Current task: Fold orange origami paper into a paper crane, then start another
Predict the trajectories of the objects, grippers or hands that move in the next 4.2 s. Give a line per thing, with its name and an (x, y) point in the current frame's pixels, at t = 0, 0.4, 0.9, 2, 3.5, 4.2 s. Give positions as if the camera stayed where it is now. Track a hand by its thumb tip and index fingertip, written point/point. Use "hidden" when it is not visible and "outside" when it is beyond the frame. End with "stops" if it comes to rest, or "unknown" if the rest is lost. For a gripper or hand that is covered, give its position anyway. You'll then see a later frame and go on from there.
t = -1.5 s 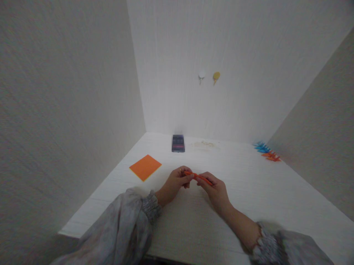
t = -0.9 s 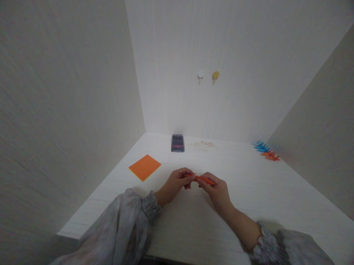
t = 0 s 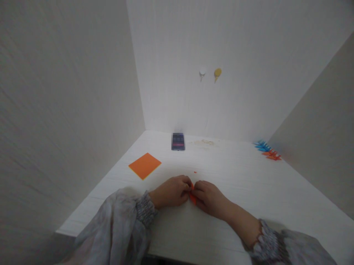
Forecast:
left hand: (187, 195)/(194, 196) (189, 198)/(194, 199) (193, 197)/(194, 199) (193, 194)/(191, 195) (193, 195)/(190, 199) (191, 194)/(191, 186)

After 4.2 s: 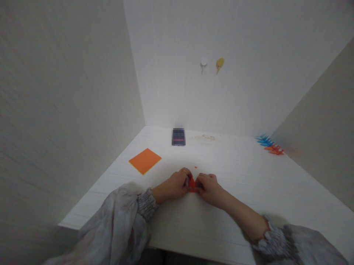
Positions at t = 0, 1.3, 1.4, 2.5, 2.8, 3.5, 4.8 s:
left hand: (193, 188)/(193, 180) (187, 180)/(191, 174) (186, 180)/(192, 174) (189, 180)/(188, 169) (189, 181)/(189, 169) (189, 181)/(190, 170) (188, 178)/(188, 169)
right hand: (196, 188)/(196, 189) (194, 183)/(194, 187) (194, 183)/(194, 187) (190, 186)/(193, 188) (192, 189)/(188, 191) (194, 201)/(189, 200) (196, 185)/(193, 188)

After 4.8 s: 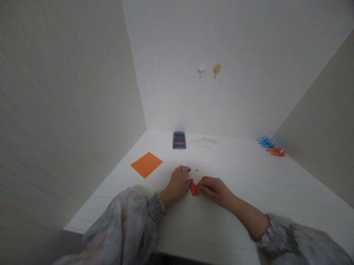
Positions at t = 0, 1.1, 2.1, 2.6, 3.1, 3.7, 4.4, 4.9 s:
partly folded orange paper crane: (194, 188) (201, 172) stops
left hand: (191, 180)/(191, 171) (202, 178)/(197, 168) (200, 176)/(198, 175) (199, 177)/(198, 176) (200, 179)/(198, 179) (203, 183)/(200, 178) (201, 179)/(199, 178) (200, 179)/(192, 173)
right hand: (200, 187)/(197, 191) (203, 176)/(203, 172) (201, 179)/(203, 176) stops

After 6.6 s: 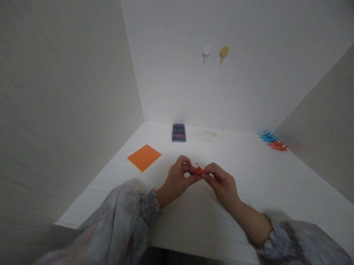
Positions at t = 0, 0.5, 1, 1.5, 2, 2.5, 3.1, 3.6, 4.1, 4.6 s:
left hand: (203, 177)/(191, 167) (201, 175)/(195, 168) (201, 174)/(195, 169) (200, 177)/(200, 171) (198, 176)/(199, 173) (199, 176)/(200, 175) (200, 177)/(194, 169) (199, 175)/(192, 168) (200, 178)/(193, 169) (199, 174)/(188, 165)
right hand: (203, 175)/(202, 175) (204, 173)/(204, 168) (203, 176)/(202, 172) (204, 175)/(203, 172) (205, 177)/(204, 174) (204, 178)/(204, 176) (205, 179)/(203, 179) (200, 176)/(199, 173) stops

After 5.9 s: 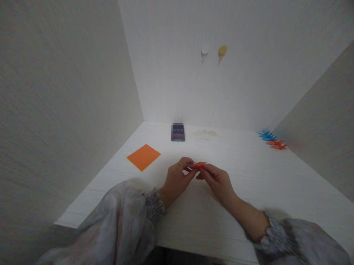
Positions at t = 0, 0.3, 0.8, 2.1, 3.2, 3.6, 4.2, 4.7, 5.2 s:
partly folded orange paper crane: (199, 166) (203, 164) (200, 167) (200, 172) stops
left hand: (198, 170)/(195, 164) (198, 173)/(205, 165) (198, 171)/(197, 163) (199, 175)/(198, 171) (200, 175)/(194, 168) (199, 174)/(191, 168) (200, 173)/(188, 163) stops
right hand: (199, 170)/(196, 169) (202, 167)/(199, 170) (202, 169)/(202, 165) (204, 177)/(202, 175) (203, 175)/(205, 166) (202, 173)/(201, 175) (201, 172)/(201, 176) (200, 174)/(201, 178) (201, 174)/(200, 179)

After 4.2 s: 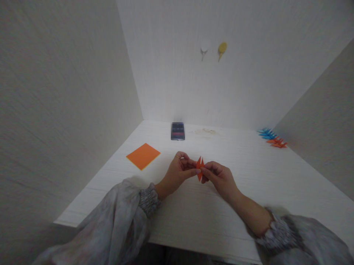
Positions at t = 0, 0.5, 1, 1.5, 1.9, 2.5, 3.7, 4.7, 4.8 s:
partly folded orange paper crane: (200, 169) (199, 171) (199, 170) (198, 171) (200, 177) (200, 179) (199, 180) (198, 174) (197, 174)
left hand: (200, 171)/(188, 160) (201, 170)/(186, 160) (200, 170)/(185, 160) (200, 171)/(189, 158) (203, 176)/(193, 163) (203, 179)/(192, 166) (203, 181)/(191, 166) (201, 173)/(188, 163) (201, 174)/(188, 163)

